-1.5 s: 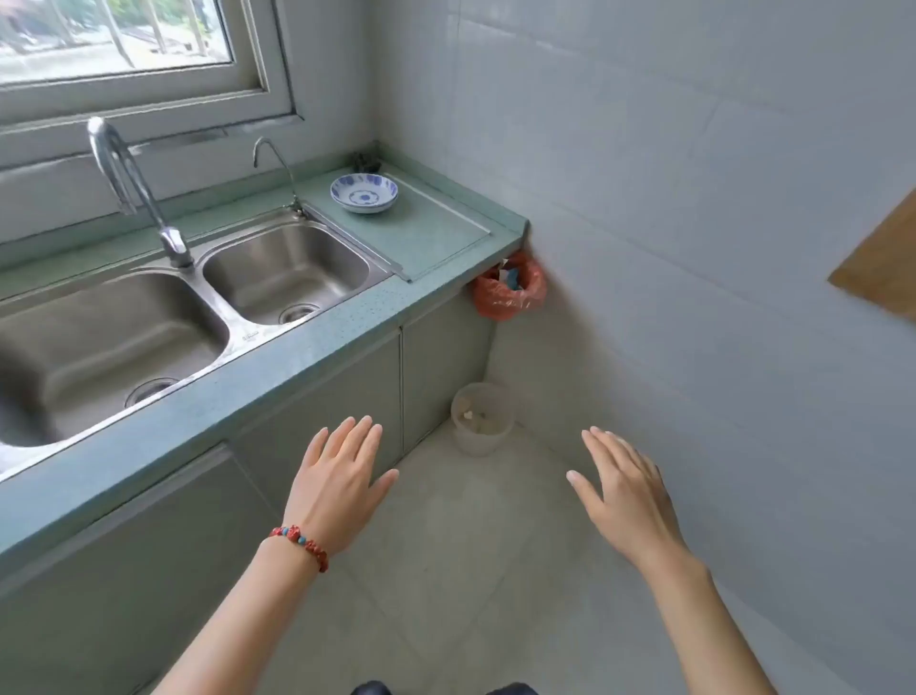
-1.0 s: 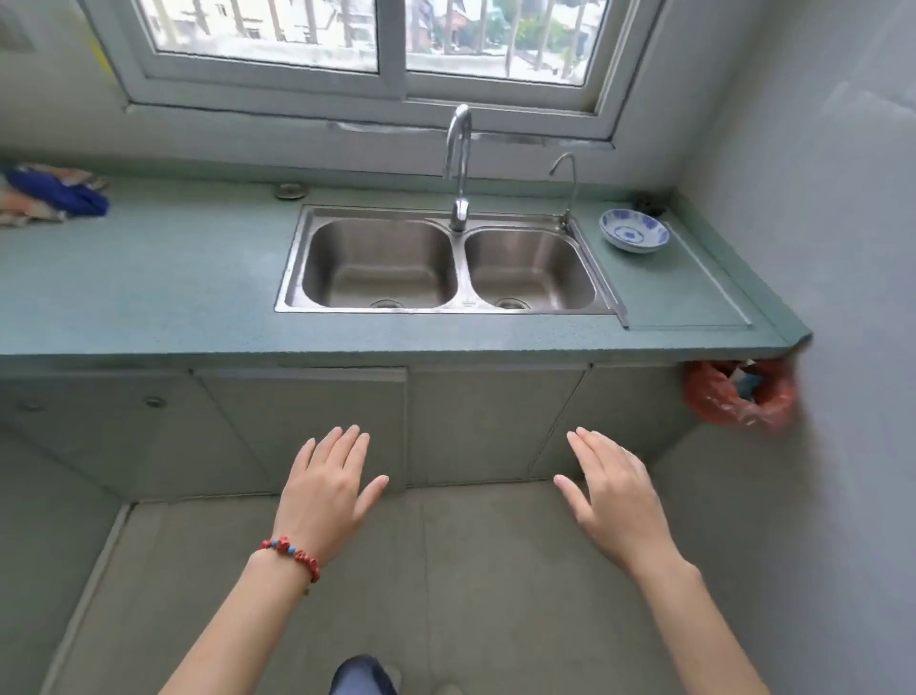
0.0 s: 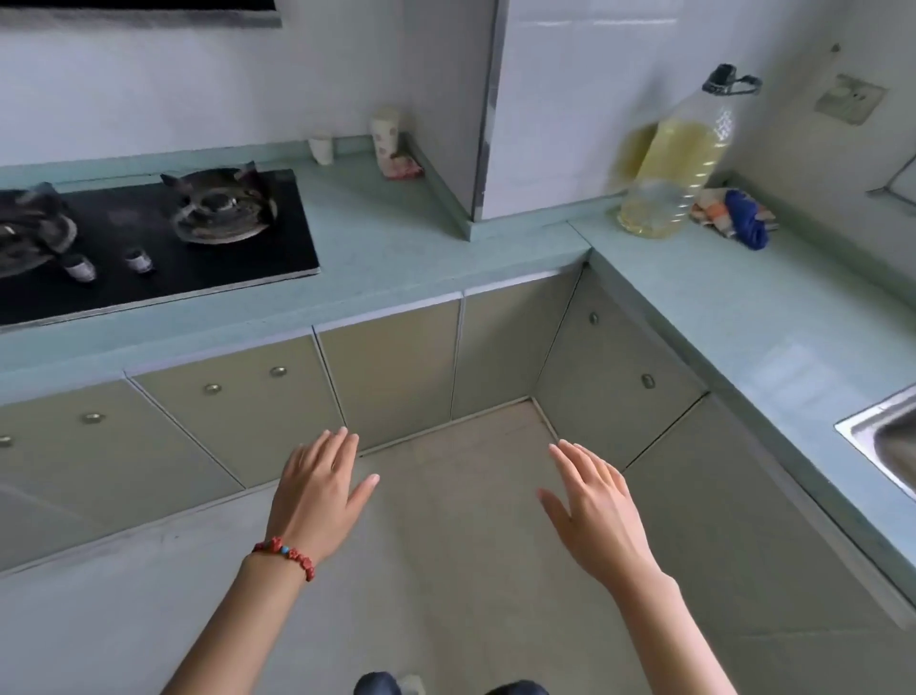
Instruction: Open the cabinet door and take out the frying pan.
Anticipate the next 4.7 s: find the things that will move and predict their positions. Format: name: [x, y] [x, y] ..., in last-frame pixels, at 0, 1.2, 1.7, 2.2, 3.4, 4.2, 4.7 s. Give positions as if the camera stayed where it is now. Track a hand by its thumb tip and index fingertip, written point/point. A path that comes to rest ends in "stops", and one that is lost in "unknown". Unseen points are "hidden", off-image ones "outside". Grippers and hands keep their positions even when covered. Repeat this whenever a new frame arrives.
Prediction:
olive cabinet door: [394, 375] [394, 375] [383, 370] [387, 369] [364, 411] [355, 416] [276, 502]
olive cabinet door: [511, 341] [511, 341] [526, 330] [524, 332] [567, 359] [585, 361] [519, 372]
left hand: [379, 451]/[346, 469] [463, 301]/[441, 312] [441, 299]/[440, 295] [453, 310]/[449, 302] [433, 395]/[429, 397] [425, 419]/[401, 408] [490, 392]/[466, 379]
right hand: [541, 487]/[554, 443] [507, 303]/[502, 289] [482, 294]/[478, 288] [477, 296]/[486, 293] [581, 350]/[583, 357] [607, 367]/[617, 371] [542, 362]/[543, 347]

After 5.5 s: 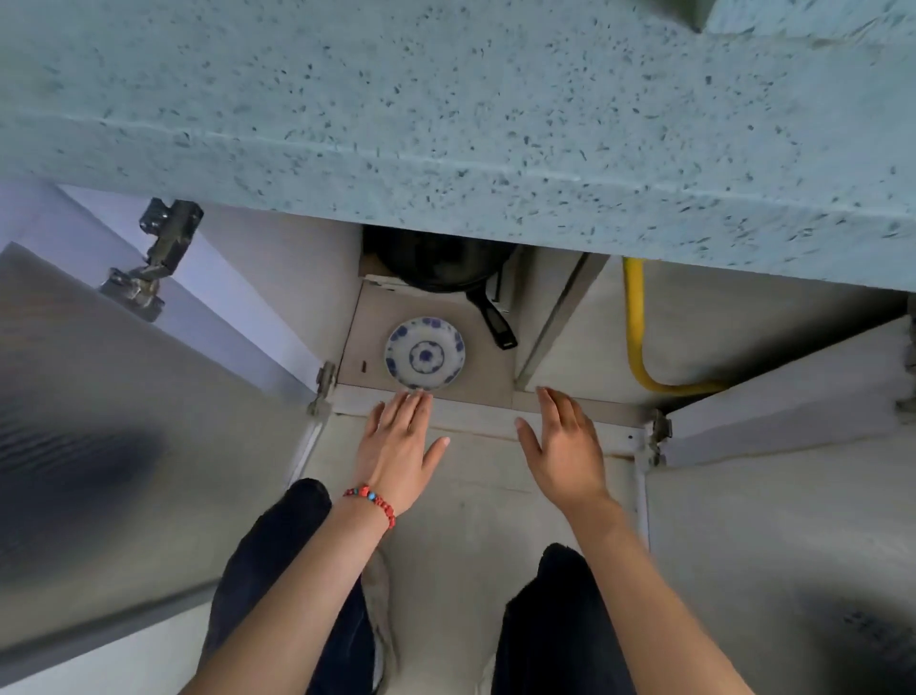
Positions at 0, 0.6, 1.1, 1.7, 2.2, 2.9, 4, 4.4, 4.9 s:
black frying pan: [441, 261] [442, 267] [444, 266] [450, 264] [446, 265] [420, 284] outside hidden hidden
left hand: [444, 431]/[424, 388] [457, 372]/[443, 343] [463, 340]/[452, 329] [467, 341]/[469, 341] [458, 339]/[462, 337] [443, 375]/[446, 371] outside unknown
right hand: [520, 419]/[543, 390] [490, 323]/[502, 317] [475, 352]/[480, 350] [452, 364]/[451, 358] [446, 357]/[443, 367] [427, 398]/[425, 412] outside unknown

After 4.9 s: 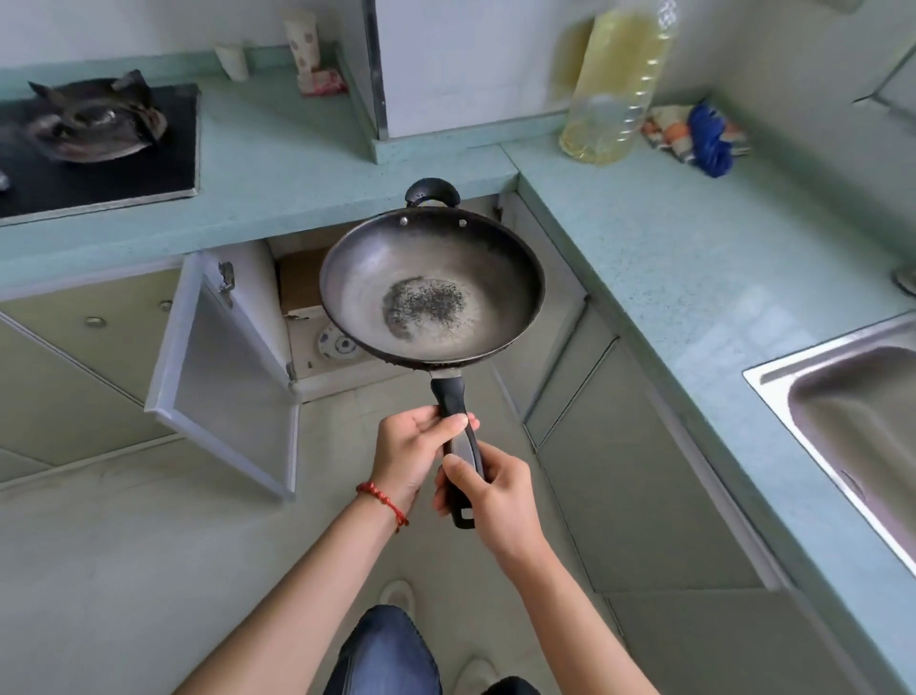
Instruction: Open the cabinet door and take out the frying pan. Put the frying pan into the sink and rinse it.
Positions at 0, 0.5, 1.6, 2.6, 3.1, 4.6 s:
black frying pan: [432, 288] [675, 278] outside outside outside outside
left hand: [461, 421]/[472, 417] [639, 428]/[652, 438] outside outside outside outside
right hand: [446, 463]/[446, 479] [614, 466]/[604, 490] outside outside outside outside

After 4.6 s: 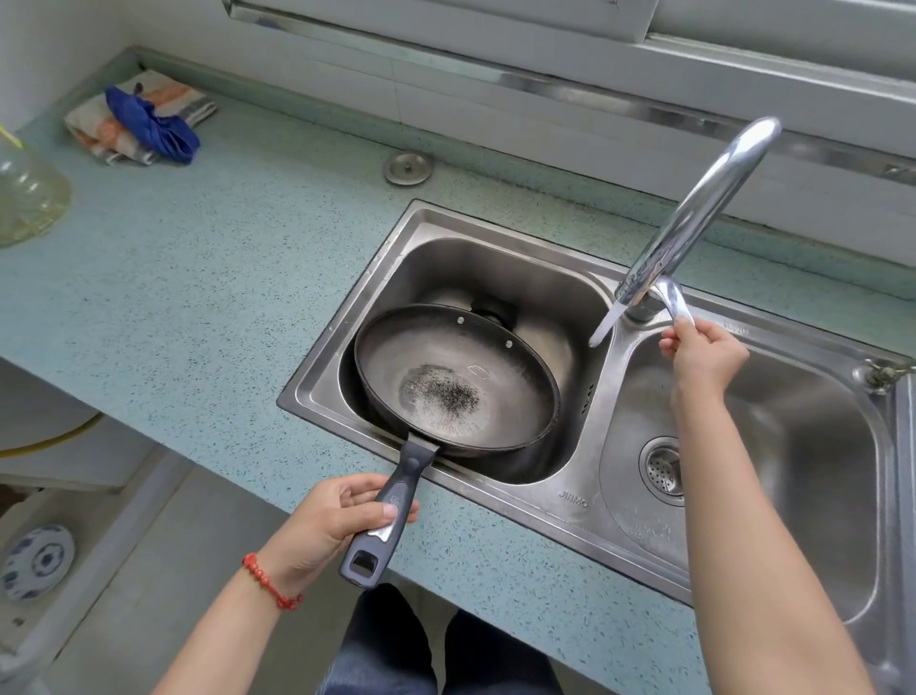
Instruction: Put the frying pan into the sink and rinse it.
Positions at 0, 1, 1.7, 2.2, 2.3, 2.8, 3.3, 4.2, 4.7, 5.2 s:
black frying pan: [455, 380] [413, 378] [402, 379] [415, 383] [415, 383] [398, 364] [410, 364] [431, 347] [430, 379] [470, 416]
left hand: [405, 520]/[412, 494] [405, 478]/[414, 492] [406, 517]/[428, 519] [409, 560]/[439, 540] [413, 560]/[444, 543] [453, 576]/[451, 572] [429, 564]/[449, 547] [452, 563]/[436, 554] [438, 559]/[447, 545] [474, 553]/[473, 556]
right hand: [675, 319]/[677, 320] [391, 485]/[397, 497] [359, 532]/[353, 538] [348, 609]/[351, 607] [352, 617]/[359, 618] [414, 622]/[403, 635] [388, 637]/[393, 641] [410, 625]/[394, 654] [395, 630]/[384, 663] [417, 627]/[403, 642]

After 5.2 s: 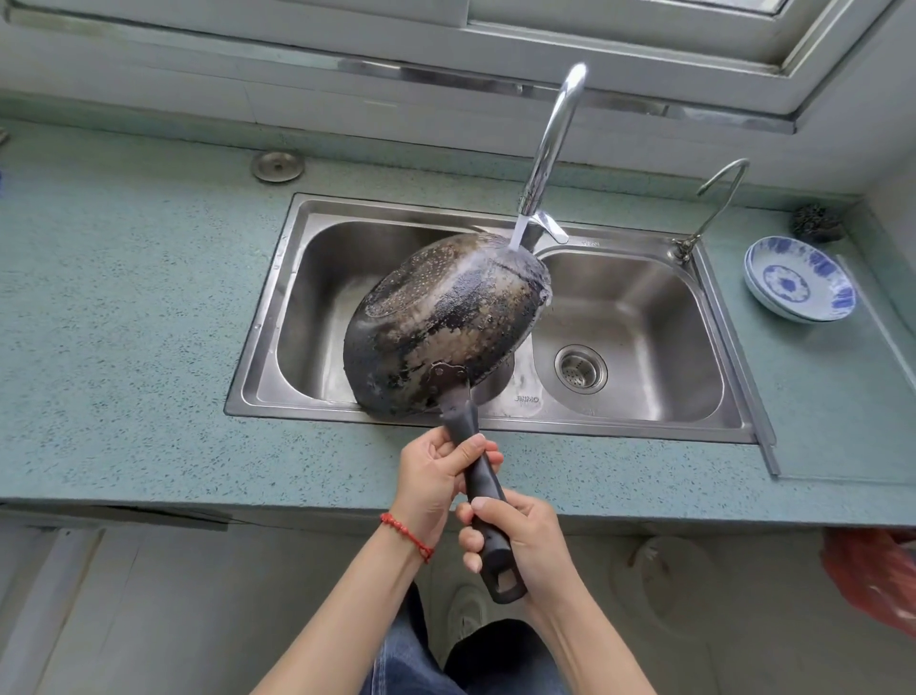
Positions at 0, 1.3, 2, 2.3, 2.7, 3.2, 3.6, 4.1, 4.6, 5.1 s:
black frying pan: [447, 325] [467, 310] [447, 309] [468, 314] [481, 311] [443, 310] [478, 314] [449, 307] [365, 285] [333, 270]
left hand: [482, 438]/[483, 438] [511, 423]/[510, 419] [507, 420]/[509, 419] [505, 430]/[511, 426] [513, 429]/[521, 424] [496, 432]/[499, 429] [509, 433]/[514, 426] [503, 430]/[510, 421] [460, 407]/[480, 397] [462, 410]/[466, 414]
right hand: [464, 501]/[461, 508] [492, 482]/[483, 477] [491, 467]/[491, 476] [489, 468]/[489, 489] [498, 468]/[498, 489] [478, 471]/[478, 487] [495, 475]/[495, 498] [489, 480]/[492, 499] [455, 484]/[460, 482] [460, 482]/[458, 483]

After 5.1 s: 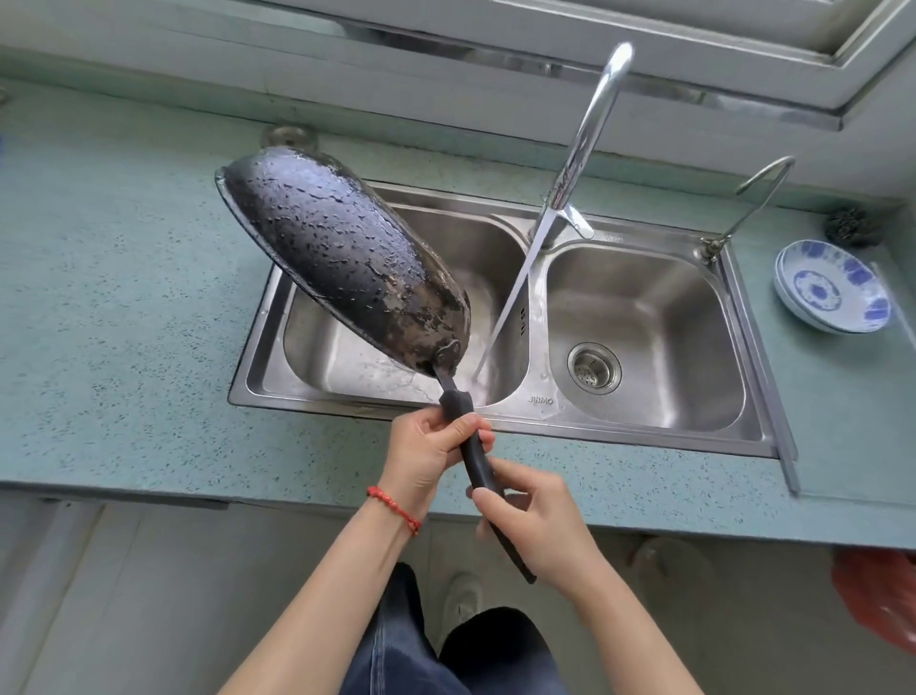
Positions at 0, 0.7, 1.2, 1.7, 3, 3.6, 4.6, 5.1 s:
black frying pan: [348, 261] [364, 240] [362, 231] [394, 267] [426, 328] [405, 327] [441, 319] [445, 316]
left hand: [478, 415]/[482, 420] [449, 413]/[463, 416] [463, 406]/[466, 411] [463, 419]/[465, 421] [454, 429]/[459, 446] [448, 412]/[421, 426] [448, 418]/[454, 419] [447, 423]/[453, 417]
right hand: [474, 493]/[471, 492] [448, 483]/[442, 500] [465, 478]/[460, 502] [459, 480]/[455, 498] [437, 465]/[425, 498] [428, 422]/[416, 449] [584, 242]/[575, 253] [577, 234]/[574, 243]

